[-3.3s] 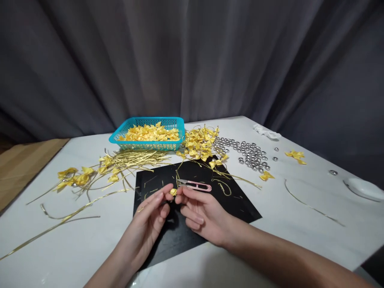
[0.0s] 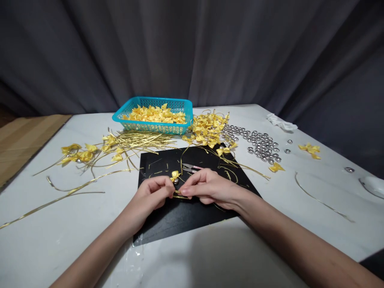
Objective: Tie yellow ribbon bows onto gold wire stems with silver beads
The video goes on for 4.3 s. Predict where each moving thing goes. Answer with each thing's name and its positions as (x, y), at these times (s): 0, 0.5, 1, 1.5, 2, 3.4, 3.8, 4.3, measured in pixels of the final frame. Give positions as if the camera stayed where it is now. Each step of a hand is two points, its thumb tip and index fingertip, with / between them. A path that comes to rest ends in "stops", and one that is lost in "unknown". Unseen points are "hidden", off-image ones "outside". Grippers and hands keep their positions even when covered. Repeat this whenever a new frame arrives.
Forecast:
yellow ribbon bow with gold wire and bead: (175, 176) (175, 174) (175, 174) (179, 178) (179, 181) (180, 184) (180, 187) (180, 190)
left hand: (175, 188)/(167, 197) (181, 186)/(176, 197) (172, 176)/(170, 168) (172, 182)/(175, 183) (173, 189)/(178, 191) (183, 188)/(178, 184) (184, 190)/(179, 187) (182, 192)/(176, 192)
right hand: (179, 195)/(179, 195) (175, 193)/(180, 194) (180, 194)/(188, 194) (186, 186)/(188, 189) (186, 184)/(188, 187) (185, 181)/(184, 187) (185, 185)/(183, 191) (186, 187)/(186, 194)

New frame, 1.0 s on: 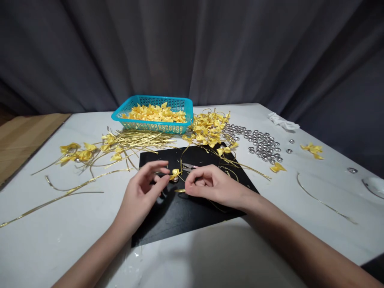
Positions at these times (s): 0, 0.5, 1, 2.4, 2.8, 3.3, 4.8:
yellow ribbon bow with gold wire and bead: (174, 174) (178, 178) (179, 182) (179, 185) (179, 187) (179, 190) (180, 186)
left hand: (171, 176)/(169, 168) (172, 183)/(174, 184) (172, 189)/(177, 192) (182, 188)/(178, 185) (183, 190)/(178, 187) (182, 193)/(175, 192) (181, 190)/(176, 196)
right hand: (180, 195)/(187, 195) (186, 186)/(187, 190) (186, 184)/(187, 188) (184, 181)/(183, 188) (185, 186)/(183, 191) (185, 188)/(185, 194) (184, 195)/(180, 186)

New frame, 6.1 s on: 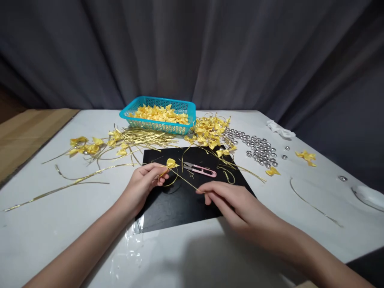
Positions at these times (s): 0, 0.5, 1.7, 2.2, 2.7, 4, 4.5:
yellow ribbon bow with gold wire and bead: (171, 165) (174, 167) (185, 181) stops
left hand: (169, 168)/(168, 172) (173, 171)/(169, 175) (183, 183)/(180, 192) (182, 182)/(181, 190) (182, 182)/(180, 191) (182, 183)/(179, 192) (182, 185)/(178, 193)
right hand: (209, 195)/(198, 195) (241, 245)/(228, 248) (194, 184)/(188, 183) (198, 184)/(189, 186) (197, 184)/(188, 187) (196, 185)/(187, 188) (194, 186)/(186, 188)

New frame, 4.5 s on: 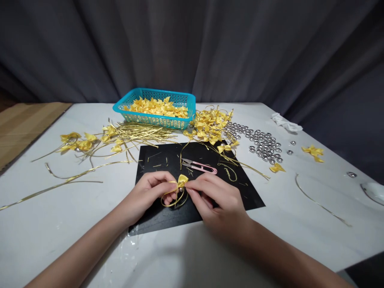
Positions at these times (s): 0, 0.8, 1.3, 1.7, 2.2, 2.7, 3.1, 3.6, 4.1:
yellow ribbon bow with gold wire and bead: (181, 182) (180, 185) (181, 185) (182, 184) (181, 186) (181, 186) (184, 187) (181, 196) (182, 198)
left hand: (179, 185)/(175, 194) (178, 188)/(173, 197) (182, 191)/(174, 199) (179, 186)/(173, 197) (179, 188)/(173, 199) (180, 187)/(174, 198) (183, 188)/(177, 199) (184, 198)/(179, 205) (186, 199)/(179, 207)
right hand: (192, 186)/(183, 190) (190, 191)/(181, 195) (191, 193)/(181, 197) (187, 191)/(180, 183) (184, 193)/(178, 191) (186, 192)/(180, 188) (189, 194)/(184, 192) (187, 191)/(182, 190) (189, 196)/(186, 199)

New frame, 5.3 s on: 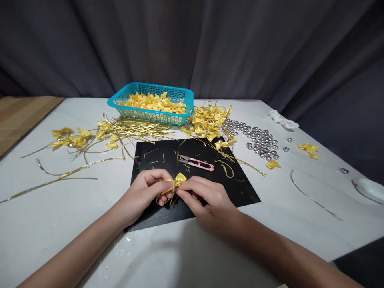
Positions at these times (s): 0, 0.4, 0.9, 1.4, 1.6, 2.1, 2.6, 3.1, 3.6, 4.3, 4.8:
yellow ribbon bow with gold wire and bead: (179, 182) (180, 185) (177, 195) (178, 193) (178, 193) (184, 188) (184, 186) (184, 185) (184, 180) (182, 176) (182, 176)
left hand: (177, 184)/(171, 193) (178, 186)/(171, 195) (183, 192)/(175, 201) (182, 189)/(174, 198) (183, 191)/(174, 199) (184, 191)/(175, 199) (183, 187)/(174, 197) (183, 187)/(174, 196) (183, 182)/(182, 192) (180, 178)/(184, 181) (180, 176)/(181, 186)
right hand: (180, 191)/(177, 199) (188, 184)/(185, 182) (182, 186)/(182, 190) (182, 184)/(182, 186) (183, 184)/(182, 190) (197, 167)/(197, 171) (246, 141)/(248, 141) (272, 130)/(279, 131) (212, 165)/(211, 171) (194, 177)/(190, 185) (195, 179)/(189, 187)

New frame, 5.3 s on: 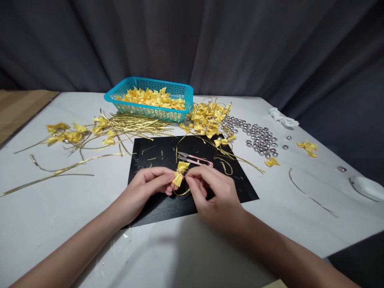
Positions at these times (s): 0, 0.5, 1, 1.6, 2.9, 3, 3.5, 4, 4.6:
right hand: (192, 177)/(186, 186) (190, 181)/(183, 189) (190, 183)/(184, 188) (189, 185)/(181, 187) (186, 187)/(179, 190) (186, 187)/(179, 190) (184, 189)/(176, 189) (184, 185)/(178, 189) (186, 188)/(181, 194)

